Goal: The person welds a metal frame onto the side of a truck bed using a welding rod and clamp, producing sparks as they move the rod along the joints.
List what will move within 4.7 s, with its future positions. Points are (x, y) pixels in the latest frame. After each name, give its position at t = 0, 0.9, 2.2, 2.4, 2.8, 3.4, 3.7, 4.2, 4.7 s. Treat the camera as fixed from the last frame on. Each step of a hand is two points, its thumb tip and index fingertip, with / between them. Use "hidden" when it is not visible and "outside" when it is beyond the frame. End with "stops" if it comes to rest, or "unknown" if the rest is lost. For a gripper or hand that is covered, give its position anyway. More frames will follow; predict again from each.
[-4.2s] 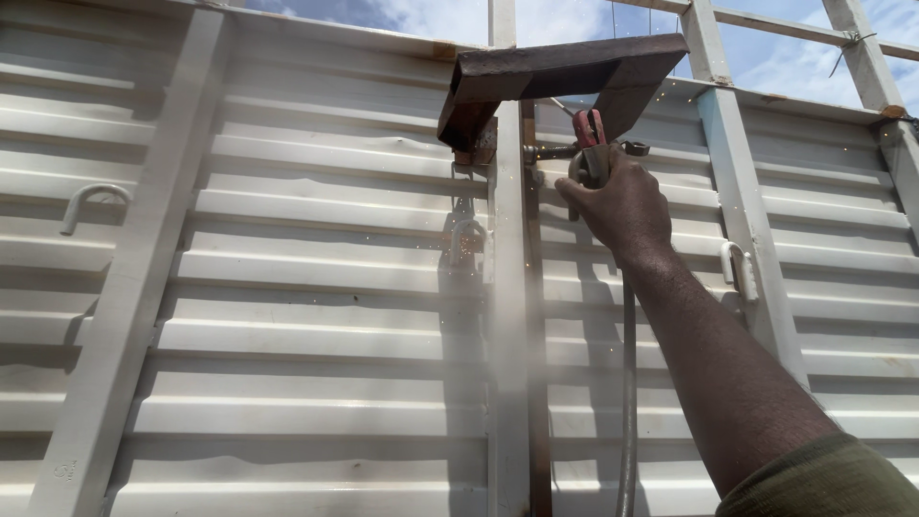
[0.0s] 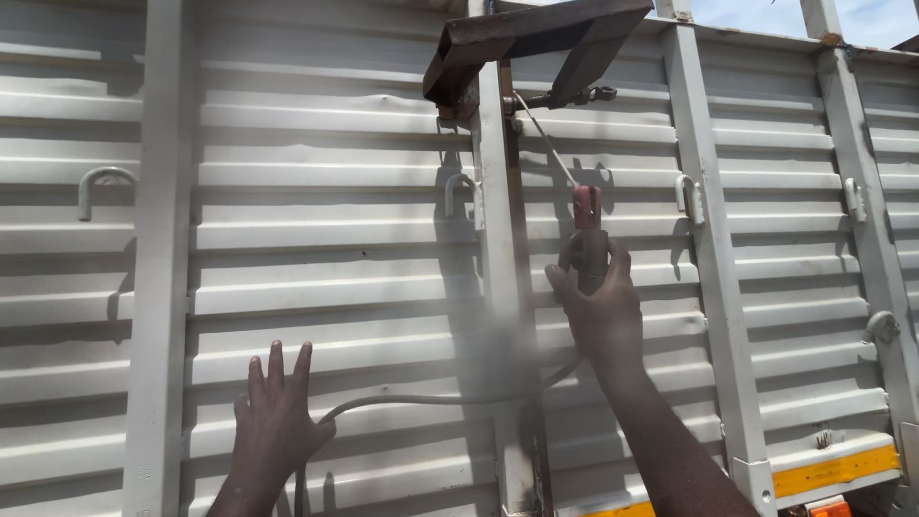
red-tipped welding electrode holder with rod and cable: (589, 238) (532, 224) (517, 209) (518, 208) (528, 207) (531, 208) (527, 208) (524, 203) (522, 200)
right hand: (553, 277)/(601, 250) (497, 257)/(526, 215) (479, 239)/(509, 220) (479, 239)/(513, 220) (490, 238)/(514, 225) (494, 236)/(514, 227) (490, 236)/(517, 221) (487, 236)/(526, 215) (485, 234)/(517, 212)

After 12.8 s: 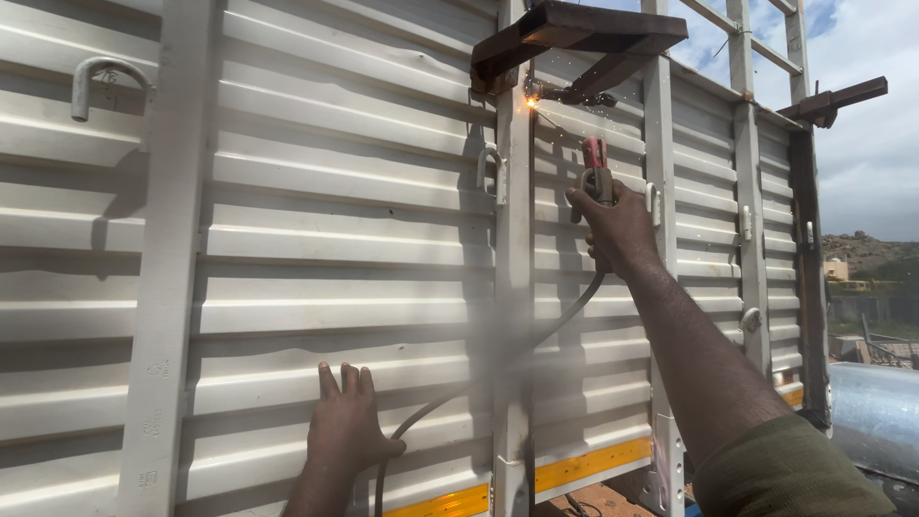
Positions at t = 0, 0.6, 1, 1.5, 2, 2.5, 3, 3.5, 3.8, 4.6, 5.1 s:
red-tipped welding electrode holder with rod and cable: (599, 174) (593, 171) (596, 174) (596, 175) (596, 177) (595, 177) (596, 176) (590, 172) (591, 174) (633, 235) (817, 383)
left hand: (394, 451)/(357, 369) (389, 453)/(357, 370) (389, 454)/(357, 369) (386, 455)/(357, 371) (388, 456)/(358, 371) (385, 456)/(358, 372) (385, 457)/(357, 372) (385, 457)/(359, 371) (389, 453)/(358, 370) (374, 471)/(357, 383) outside
right hand: (570, 196)/(584, 201) (566, 195)/(583, 197) (568, 195)/(580, 202) (568, 196)/(579, 205) (569, 195)/(577, 210) (569, 196)/(577, 210) (568, 195)/(578, 207) (560, 196)/(577, 199) (562, 196)/(578, 203) (593, 240)/(602, 248) (780, 348)/(782, 344)

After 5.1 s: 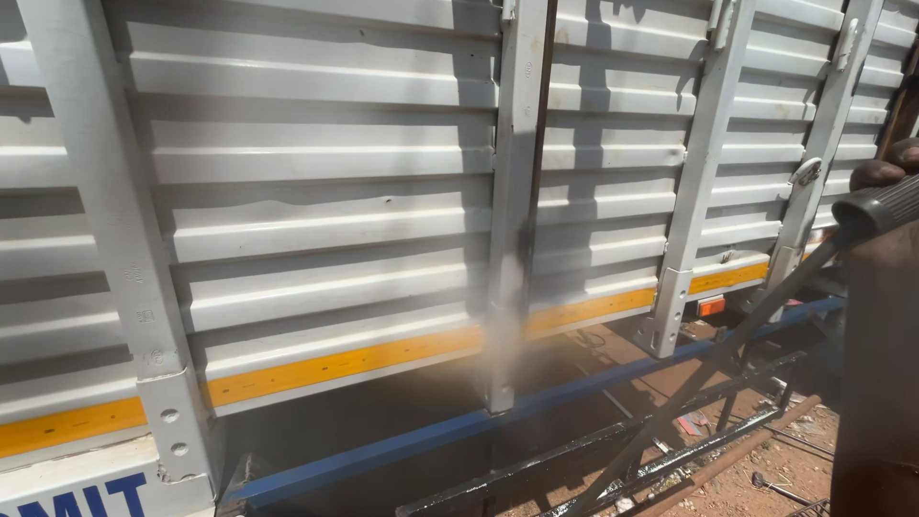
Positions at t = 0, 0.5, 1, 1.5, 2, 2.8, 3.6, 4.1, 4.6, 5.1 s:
red-tipped welding electrode holder with rod and cable: (887, 205) (691, 187) (657, 93) (657, 71) (647, 55) (643, 52) (650, 52) (650, 58) stops
left hand: (347, 496)/(340, 469) (229, 395)/(186, 345) (189, 230)/(94, 167) (191, 254)/(99, 174) (185, 254)/(91, 174) (188, 252)/(99, 174) (189, 257)/(97, 177) (190, 255)/(97, 177) (193, 258)/(105, 182) (189, 264)/(102, 182)
right hand: (859, 159)/(863, 156) (679, 209)/(706, 178) (600, 152)/(672, 99) (596, 137)/(661, 78) (591, 121)/(648, 65) (585, 117)/(634, 63) (595, 115)/(650, 60) (598, 119)/(654, 68) (603, 120)/(654, 70) (605, 119)/(656, 77)

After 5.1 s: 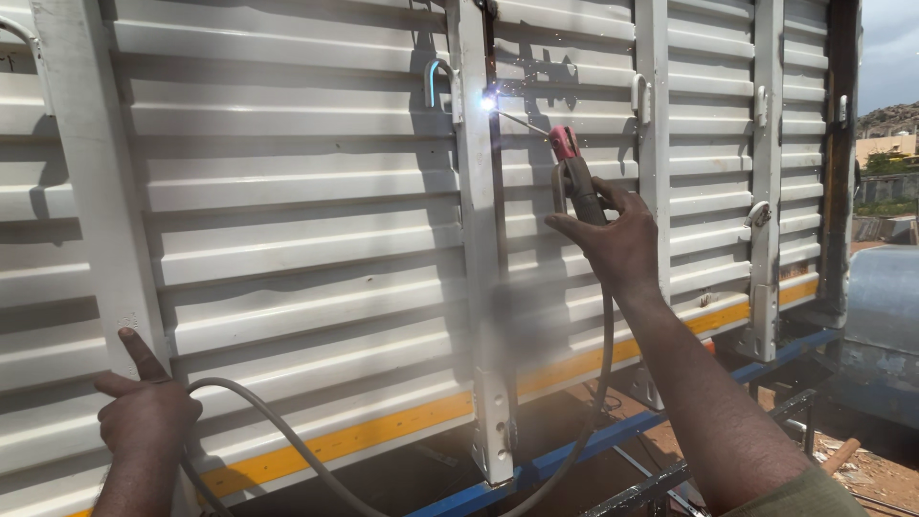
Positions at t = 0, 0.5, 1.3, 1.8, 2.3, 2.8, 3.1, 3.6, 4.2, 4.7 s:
red-tipped welding electrode holder with rod and cable: (577, 175) (574, 175) (572, 181) (574, 181) (573, 179) (564, 190) (573, 192) hidden hidden (781, 391)
left hand: (190, 397)/(114, 331) (190, 399)/(111, 332) (191, 395)/(117, 332) (191, 398)/(116, 332) (189, 396)/(119, 331) (192, 405)/(124, 332) (201, 406)/(134, 340) (228, 422)/(189, 360) (274, 418)/(244, 362) (189, 461)/(148, 421)
right hand: (548, 223)/(584, 184) (546, 226)/(584, 186) (542, 230)/(581, 190) (546, 226)/(587, 189) (543, 226)/(583, 190) (533, 235)/(574, 199) (543, 237)/(582, 198) (291, 392)/(296, 360) (353, 421)/(355, 395) (747, 468)/(747, 444)

